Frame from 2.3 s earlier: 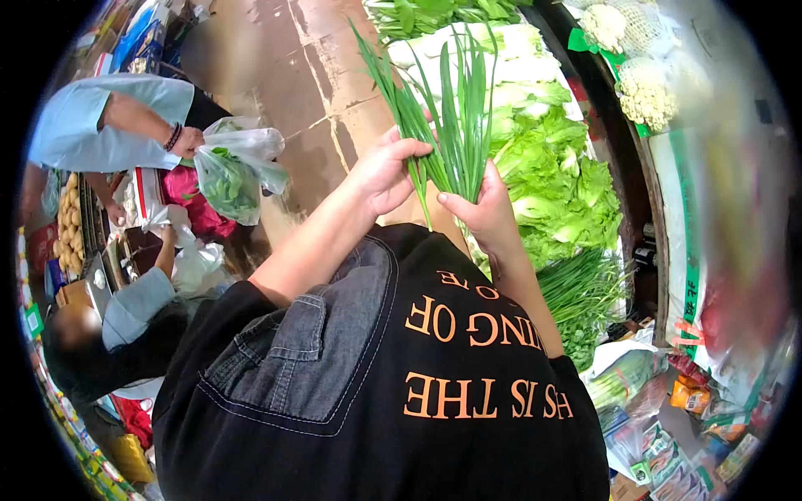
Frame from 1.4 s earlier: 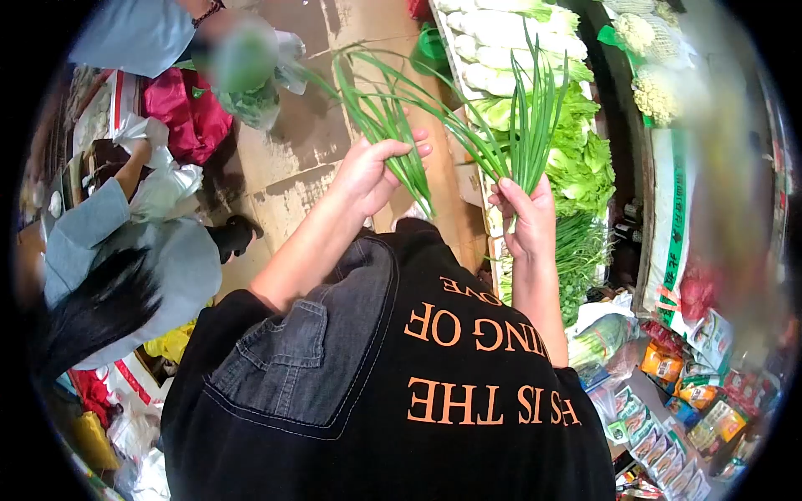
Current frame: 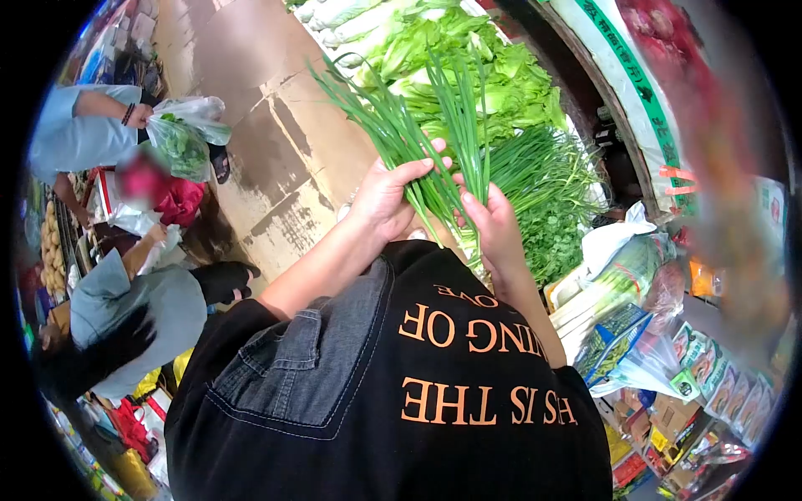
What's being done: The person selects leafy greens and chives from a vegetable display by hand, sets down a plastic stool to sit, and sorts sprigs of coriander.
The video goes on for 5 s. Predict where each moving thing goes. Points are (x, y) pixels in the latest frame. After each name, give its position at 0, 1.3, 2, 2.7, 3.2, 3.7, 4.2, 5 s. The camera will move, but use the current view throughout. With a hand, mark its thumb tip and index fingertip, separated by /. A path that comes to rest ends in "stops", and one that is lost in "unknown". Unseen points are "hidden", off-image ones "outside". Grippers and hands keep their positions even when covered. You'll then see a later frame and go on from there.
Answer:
bunch of green chives: (432, 157) (328, 88) (307, 44) (362, 95) (350, 108) (321, 83) (304, 67) (319, 54)
left hand: (432, 161)/(432, 140) (333, 127)/(341, 110) (331, 83)/(336, 69) (322, 143)/(340, 134) (309, 156)/(333, 161) (301, 117)/(324, 122) (285, 38)/(311, 33) (335, 58)/(339, 48)
right hand: (464, 195)/(456, 179) (337, 187)/(365, 145) (365, 171)/(373, 131) (340, 135)/(340, 95) (415, 37)/(390, 37) (595, 86)/(579, 68) (411, 151)/(412, 127) (368, 176)/(369, 159)

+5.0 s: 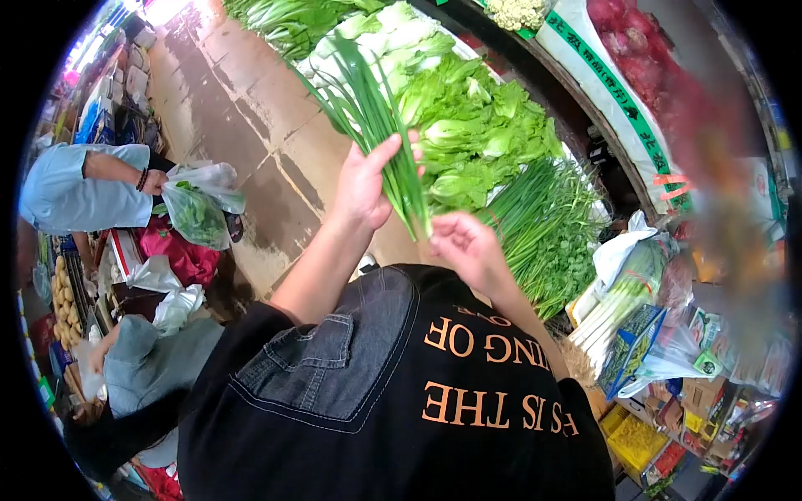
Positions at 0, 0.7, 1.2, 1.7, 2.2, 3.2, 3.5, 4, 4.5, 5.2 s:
bunch of green chives: (380, 132) (441, 183) (459, 198) (484, 209) (496, 216) (500, 229) (502, 223) (504, 221) (509, 226) (514, 235)
left hand: (398, 138)/(396, 126) (433, 219)/(431, 211) (452, 238)/(443, 233) (474, 249)/(466, 239) (480, 256)/(470, 251) (471, 268)/(461, 259) (473, 265)/(465, 255) (470, 261)/(460, 254) (483, 266)/(462, 261) (478, 274)/(466, 267)
right hand: (435, 241)/(432, 225) (539, 188)/(535, 173) (541, 190)/(543, 173) (556, 210)/(561, 205) (571, 223)/(570, 218) (619, 219)/(618, 207) (604, 221)/(604, 215) (596, 217)/(595, 213) (600, 208)/(594, 210) (616, 209)/(612, 195)

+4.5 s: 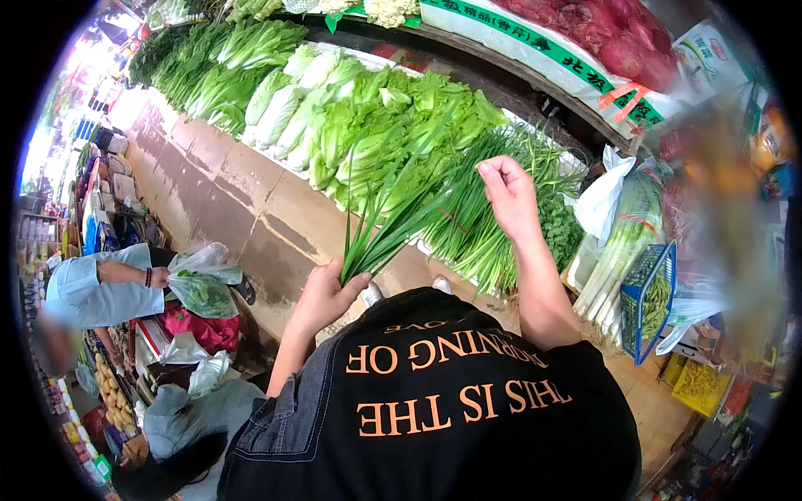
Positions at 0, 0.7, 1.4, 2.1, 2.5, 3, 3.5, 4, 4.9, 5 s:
bunch of green chives: (388, 228) (400, 235) (397, 241) (404, 239) (403, 236) (417, 238) (435, 249) (448, 252) (435, 250) (434, 246)
left hand: (367, 277)/(353, 276) (368, 285)/(360, 281) (369, 290)/(364, 283) (381, 284)/(379, 280) (380, 287)/(377, 281) (393, 289)/(387, 288) (409, 299)/(402, 297) (416, 299)/(407, 298) (404, 305)/(398, 300) (403, 304)/(398, 297)
right hand: (482, 167)/(481, 172) (489, 160)/(474, 147) (490, 178)/(480, 176) (543, 152)/(535, 146) (565, 175)/(556, 178) (536, 190)/(527, 184) (521, 202)/(519, 192) (528, 211)/(524, 202) (539, 171)/(536, 169) (536, 164)/(532, 161)

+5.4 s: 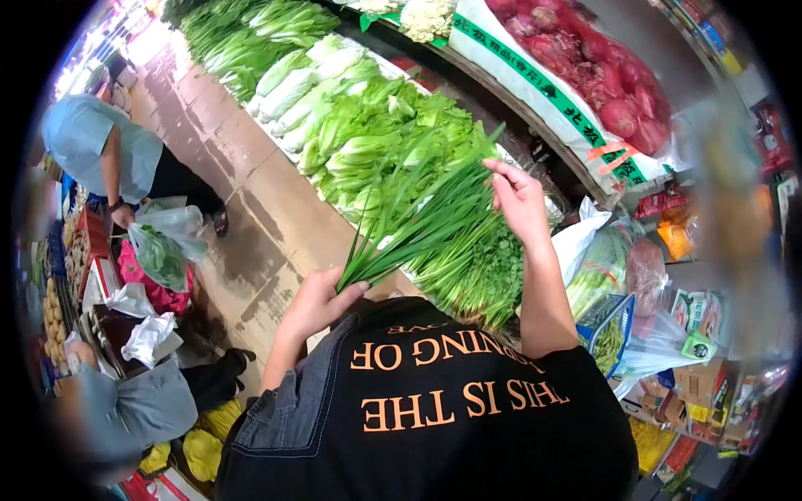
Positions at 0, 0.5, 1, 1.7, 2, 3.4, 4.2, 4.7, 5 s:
bunch of green chives: (407, 235) (388, 240) (393, 241) (301, 235) (239, 244) (209, 232) (202, 237) (214, 232) (222, 226)
left hand: (363, 288)/(361, 276) (354, 289)/(350, 279) (353, 283)/(346, 281) (270, 279)/(270, 276) (226, 290)/(229, 279) (213, 294)/(216, 287) (211, 292)/(211, 281) (220, 287)/(221, 271) (224, 282)/(224, 265)
right hand: (493, 177)/(485, 164) (478, 185)/(471, 182) (508, 183)/(502, 178) (382, 173)/(376, 165) (318, 168)/(318, 167) (290, 119)/(288, 124) (327, 131)/(309, 139) (336, 150)/(315, 138) (354, 155)/(340, 146)

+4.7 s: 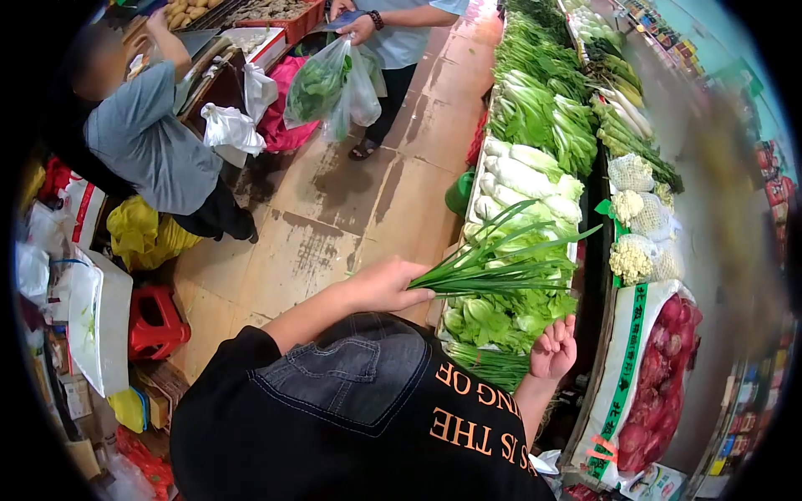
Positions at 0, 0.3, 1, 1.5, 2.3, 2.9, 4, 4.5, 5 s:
bunch of green chives: (479, 269) (487, 275) (527, 290) (532, 295) (509, 265) (492, 243) (436, 177) (478, 220) (467, 245)
left hand: (430, 296)/(437, 283) (438, 299)/(446, 285) (491, 332)/(505, 298) (498, 340)/(503, 318) (473, 314)/(475, 293) (451, 279)/(458, 257) (405, 218)/(411, 199) (448, 263)/(459, 241) (440, 292)/(446, 269)
right hand: (568, 333)/(572, 316) (566, 344)/(569, 332) (507, 334)/(504, 332) (502, 347)/(499, 342) (473, 314)/(467, 313) (458, 277)/(453, 278) (463, 257)/(458, 244) (462, 275)/(454, 276) (456, 297)/(448, 293)

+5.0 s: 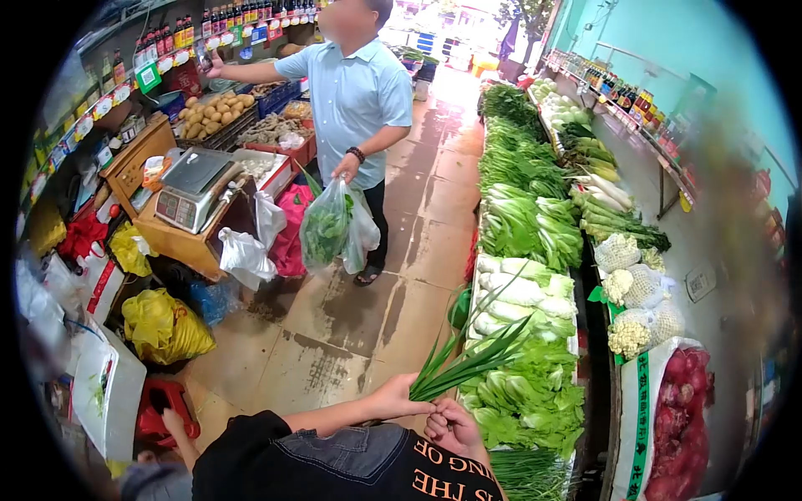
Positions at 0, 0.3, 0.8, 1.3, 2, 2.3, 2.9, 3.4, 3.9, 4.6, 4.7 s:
bunch of green chives: (454, 369) (438, 363) (458, 363) (456, 369) (435, 361) (433, 349) (452, 354) (440, 353) (432, 344) (440, 366) (441, 365)
left hand: (434, 408)/(438, 390) (426, 402)/(427, 388) (436, 406)/(436, 390) (434, 412)/(434, 392) (423, 402)/(420, 382) (427, 389)/(423, 374) (440, 396)/(434, 389) (424, 396)/(418, 386) (419, 379)/(416, 373) (420, 393)/(416, 388) (419, 394)/(416, 388)
right hand: (448, 411)/(441, 409) (438, 408)/(431, 406) (445, 404)/(439, 402) (439, 410)/(437, 411) (449, 410)/(450, 411) (475, 401)/(478, 394) (558, 357)/(563, 339) (545, 352)/(543, 345) (560, 361)/(551, 369) (576, 358)/(567, 369) (574, 358)/(565, 368)

